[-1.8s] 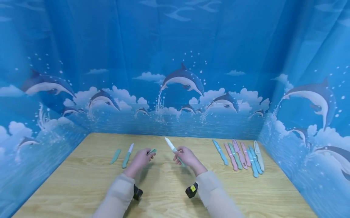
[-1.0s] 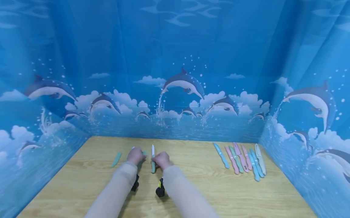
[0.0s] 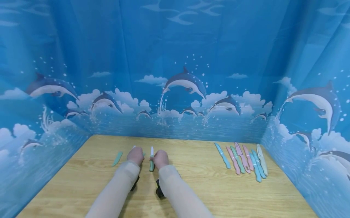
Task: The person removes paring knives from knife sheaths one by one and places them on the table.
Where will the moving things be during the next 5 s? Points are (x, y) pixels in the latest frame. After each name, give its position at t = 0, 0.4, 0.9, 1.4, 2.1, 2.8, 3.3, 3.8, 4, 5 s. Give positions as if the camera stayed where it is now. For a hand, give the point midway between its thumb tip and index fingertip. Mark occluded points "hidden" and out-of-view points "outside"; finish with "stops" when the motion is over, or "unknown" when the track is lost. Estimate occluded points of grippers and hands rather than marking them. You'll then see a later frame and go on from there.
blue-handled paring knife: (224, 156) (224, 156) (224, 156) (224, 156) (224, 156) (219, 156) (218, 153) (213, 147) (202, 151) (188, 170)
blue knife sheath: (219, 148) (219, 148) (219, 148) (219, 148) (219, 148) (216, 148) (213, 146) (205, 140) (191, 144) (178, 169)
left hand: (140, 157) (140, 157) (140, 158) (139, 157) (140, 158) (140, 157) (140, 156) (143, 146) (154, 142) (179, 169)
right hand: (151, 160) (150, 161) (155, 155) (203, 149) (216, 155) (220, 159) (221, 153) (213, 148) (201, 152) (184, 172)

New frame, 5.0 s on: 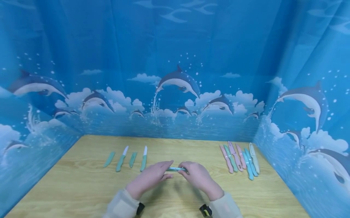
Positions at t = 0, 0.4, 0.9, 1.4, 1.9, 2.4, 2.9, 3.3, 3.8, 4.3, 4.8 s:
left hand: (173, 169) (174, 178) (171, 177) (169, 179) stops

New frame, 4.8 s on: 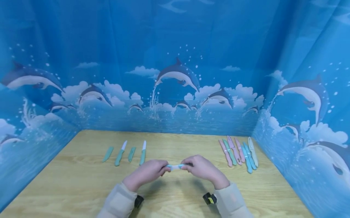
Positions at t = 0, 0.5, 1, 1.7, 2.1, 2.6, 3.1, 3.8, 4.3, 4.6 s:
blue-handled paring knife: (181, 166) (181, 166) (182, 166) (183, 165) (183, 165) (184, 165) (185, 164) (190, 160) (189, 155) (181, 150)
blue knife sheath: (168, 167) (168, 166) (168, 166) (167, 166) (167, 165) (167, 166) (166, 165) (163, 163) (162, 158) (158, 151)
left hand: (168, 172) (167, 172) (167, 172) (167, 172) (167, 171) (167, 171) (165, 171) (163, 167) (161, 161) (159, 153)
right hand: (180, 168) (180, 168) (181, 167) (181, 167) (182, 167) (183, 167) (185, 166) (190, 161) (188, 157) (181, 152)

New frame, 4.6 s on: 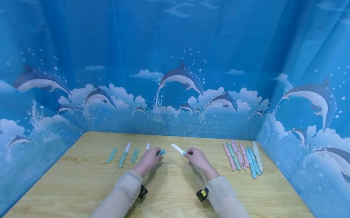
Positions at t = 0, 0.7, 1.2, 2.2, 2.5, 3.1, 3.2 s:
blue-handled paring knife: (184, 153) (168, 157) (162, 157) stops
blue knife sheath: (161, 153) (157, 154) (155, 156) stops
left hand: (162, 156) (157, 154) (154, 154) (153, 151) stops
right hand: (184, 155) (166, 158) (163, 159) (163, 158) (180, 147) (219, 153) (222, 154)

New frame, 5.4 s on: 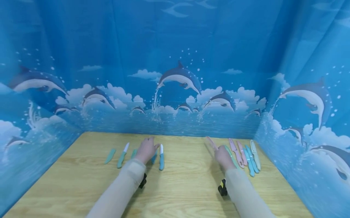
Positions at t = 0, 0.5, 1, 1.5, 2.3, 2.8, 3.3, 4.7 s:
pink paring knife with sheath: hidden (188, 154) (179, 164) (175, 165) (178, 168) (179, 170) (181, 171) (183, 170)
left hand: (155, 142) (165, 144) (175, 158) (175, 167) (175, 174) stops

